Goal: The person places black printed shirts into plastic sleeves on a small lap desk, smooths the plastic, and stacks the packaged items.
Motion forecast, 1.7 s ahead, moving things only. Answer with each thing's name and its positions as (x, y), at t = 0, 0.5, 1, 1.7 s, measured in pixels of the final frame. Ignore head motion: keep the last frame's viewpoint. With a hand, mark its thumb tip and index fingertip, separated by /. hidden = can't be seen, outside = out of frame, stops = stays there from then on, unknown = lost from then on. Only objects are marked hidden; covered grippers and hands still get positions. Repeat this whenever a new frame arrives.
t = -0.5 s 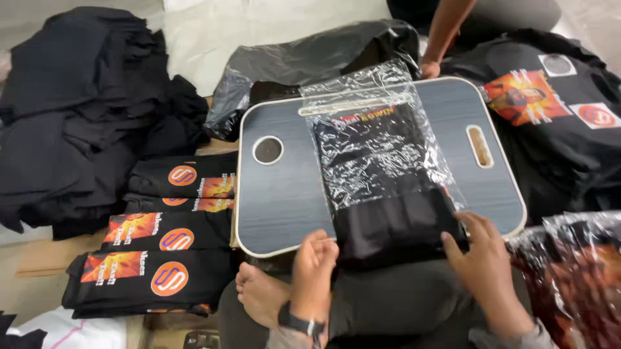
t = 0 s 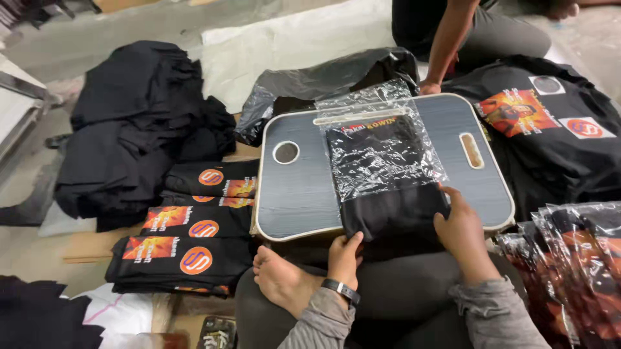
folded black printed shirt: (385, 178) (374, 173) (376, 171) (377, 163)
left hand: (362, 236)/(360, 241) (379, 227)/(376, 226) (370, 227)/(379, 220) (386, 254)/(376, 218)
right hand: (441, 222)/(444, 195) (391, 232)/(400, 216) (383, 239)/(400, 217) (405, 204)/(405, 191)

